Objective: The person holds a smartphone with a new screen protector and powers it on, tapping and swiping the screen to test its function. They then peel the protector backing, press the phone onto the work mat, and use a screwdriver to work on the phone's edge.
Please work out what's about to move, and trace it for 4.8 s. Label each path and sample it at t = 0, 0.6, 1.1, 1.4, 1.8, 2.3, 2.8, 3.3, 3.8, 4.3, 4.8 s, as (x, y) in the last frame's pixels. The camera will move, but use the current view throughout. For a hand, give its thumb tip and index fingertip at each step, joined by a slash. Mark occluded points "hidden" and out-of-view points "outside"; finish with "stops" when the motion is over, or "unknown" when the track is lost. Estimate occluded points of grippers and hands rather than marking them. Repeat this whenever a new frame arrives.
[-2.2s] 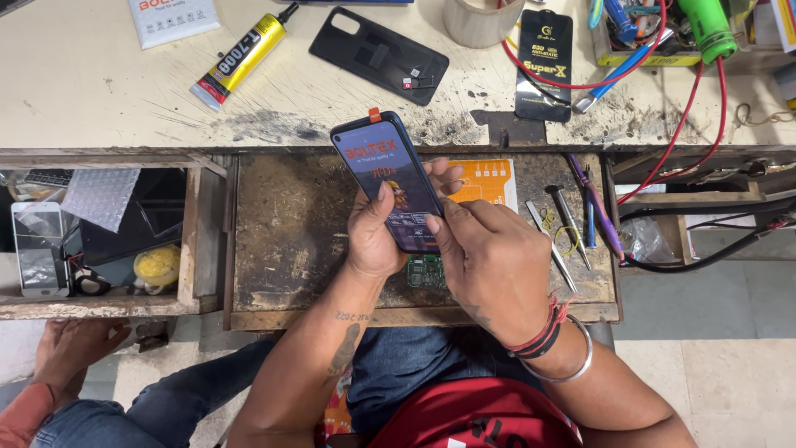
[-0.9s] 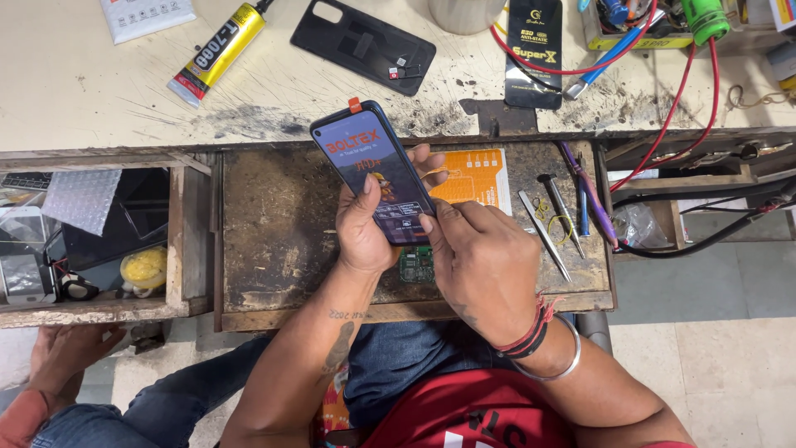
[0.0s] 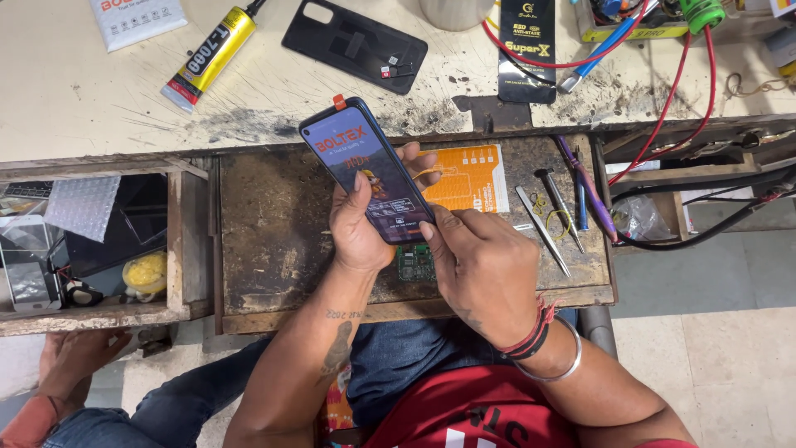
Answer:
blue smartphone with screen protector: (367, 171) (364, 167) (365, 167) (349, 175) (325, 177) (368, 158) (362, 161) (356, 161) (365, 153) (355, 158) (366, 152)
left hand: (357, 177)/(398, 148) (346, 174)/(389, 146) (346, 172)/(391, 148) (324, 168)/(377, 158) (298, 171)/(353, 160) (355, 158)/(375, 147) (343, 159)/(362, 151) (338, 156)/(357, 143) (354, 167)/(367, 162) (386, 221)/(375, 193) (375, 183)/(385, 181)
right hand: (425, 228)/(433, 207) (427, 239)/(437, 211) (420, 244)/(424, 213) (400, 271)/(403, 228) (371, 273)/(378, 209) (407, 221)/(404, 199) (440, 234)/(435, 206) (468, 238)/(464, 221) (464, 237)/(462, 221) stops

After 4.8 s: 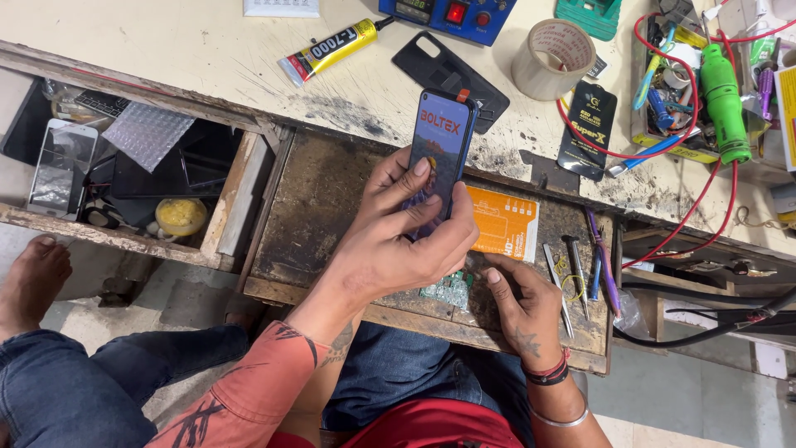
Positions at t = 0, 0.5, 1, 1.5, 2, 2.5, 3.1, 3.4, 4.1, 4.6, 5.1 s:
blue smartphone with screen protector: (438, 169) (436, 166) (439, 168) (496, 214) (551, 232) (462, 208) (478, 234) (477, 235) stops
left hand: (436, 198)/(444, 199) (428, 174)/(440, 175) (427, 172)/(442, 171) (483, 216)/(487, 206) (489, 257)/(477, 199) (474, 224)/(478, 214) (472, 246)/(461, 242) (472, 246)/(455, 246) stops
right hand: (491, 271)/(491, 256) (490, 271)/(491, 256) (490, 272)/(492, 256) (494, 276)/(499, 250) (547, 256)/(555, 246) (524, 189)/(525, 182) (476, 117)/(483, 101) stops

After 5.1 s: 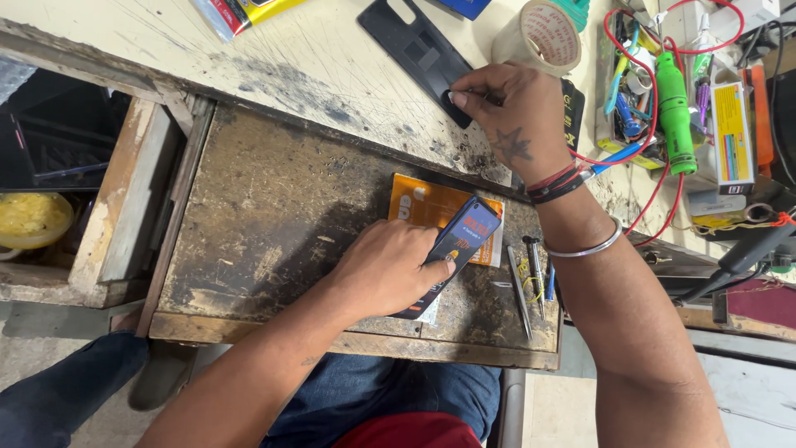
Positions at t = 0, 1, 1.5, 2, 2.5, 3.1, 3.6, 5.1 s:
blue smartphone with screen protector: (453, 253) (453, 253) (453, 253) (453, 254) (454, 254) (455, 255) (458, 258) (440, 267)
SIM tray with cards: (454, 97) (453, 97) (451, 96) (450, 94) hidden hidden hidden (509, 282)
right hand: (456, 101)/(462, 86) (458, 91)/(464, 82) (454, 95)/(462, 86) (452, 95)/(462, 85) (450, 101)/(461, 88) (451, 102)/(465, 86) (490, 113)/(498, 104) (517, 285)/(514, 278)

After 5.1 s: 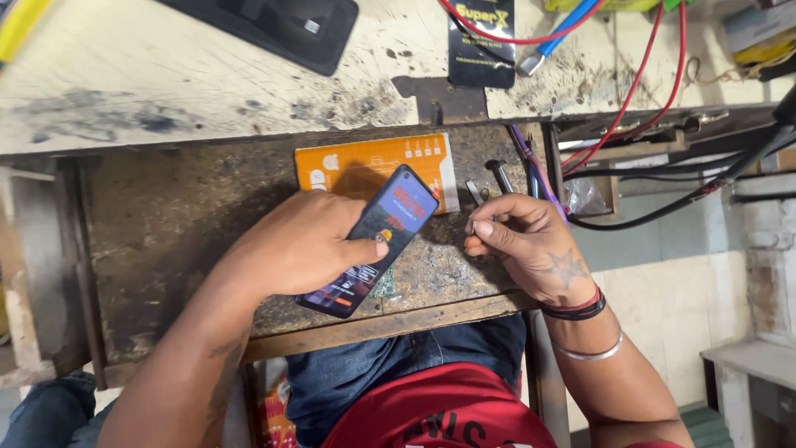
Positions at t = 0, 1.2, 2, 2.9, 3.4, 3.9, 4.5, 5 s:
blue smartphone with screen protector: (373, 241) (375, 244) (372, 287) stops
SIM tray with cards: (473, 227) (461, 239) (400, 233) hidden hidden hidden (409, 227) (411, 237)
left hand: (383, 253)/(364, 240) (384, 253)/(358, 247) (376, 291)/(373, 281) (369, 294)/(363, 290) stops
right hand: (486, 226)/(481, 219) (475, 236)/(474, 230) (434, 229)/(406, 227) (429, 243)/(398, 242) (439, 254)/(406, 240) (433, 255)/(387, 239) (416, 238)/(411, 213) (421, 246)/(413, 221)

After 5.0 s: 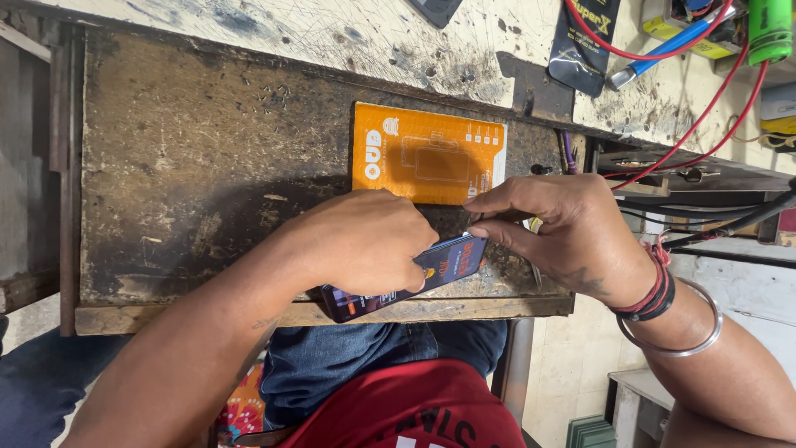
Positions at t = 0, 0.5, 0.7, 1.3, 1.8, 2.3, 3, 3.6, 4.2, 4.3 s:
blue smartphone with screen protector: (408, 275) (406, 275) (412, 267) (416, 275) (496, 250) (488, 284) (505, 277) (528, 254) (507, 270) (496, 246)
left hand: (410, 279)/(401, 267) (411, 280)/(406, 266) (414, 280)/(408, 266) (419, 288)/(415, 273) (436, 269)/(457, 214) (439, 280)/(488, 266) (533, 309)/(546, 271) (532, 319)/(515, 234) (450, 274)/(472, 237) (448, 263)/(466, 223)
right hand: (478, 235)/(477, 208) (479, 240)/(470, 213) (478, 252)/(478, 200) (478, 267)/(479, 225) (539, 264)/(557, 248) (509, 279)/(530, 260) (500, 273)/(508, 250) (497, 270)/(494, 243) (547, 276)/(571, 255) (543, 263)/(557, 246)

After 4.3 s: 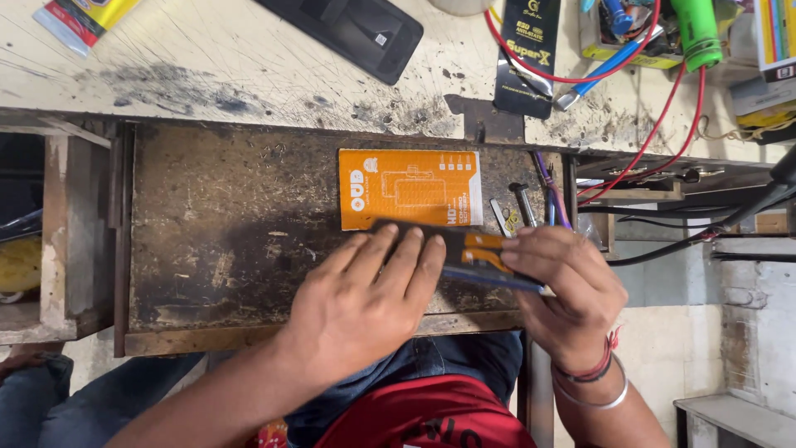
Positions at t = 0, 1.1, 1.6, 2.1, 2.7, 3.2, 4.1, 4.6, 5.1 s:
blue smartphone with screen protector: (458, 258) (410, 203) (408, 214) (409, 212) (409, 232) (410, 229) (406, 234) (407, 236) (415, 234)
green circuit board: (394, 285) (394, 285) (394, 285) (385, 286) (498, 109) (451, 86) stops
left hand: (416, 275)/(427, 240) (375, 253)/(369, 154) (373, 266)/(381, 173) (369, 262)/(379, 174) (364, 276)/(390, 178) (365, 277)/(395, 186) (372, 281)/(394, 194) (369, 278)/(395, 184) (367, 282)/(399, 188)
right hand: (508, 271)/(512, 253) (446, 247)/(458, 159) (442, 256)/(457, 174) (404, 301)/(406, 259) (504, 131)/(518, 105) (472, 112)/(478, 81) (412, 242)/(406, 224) (415, 223)/(410, 202) (474, 176)/(477, 165)

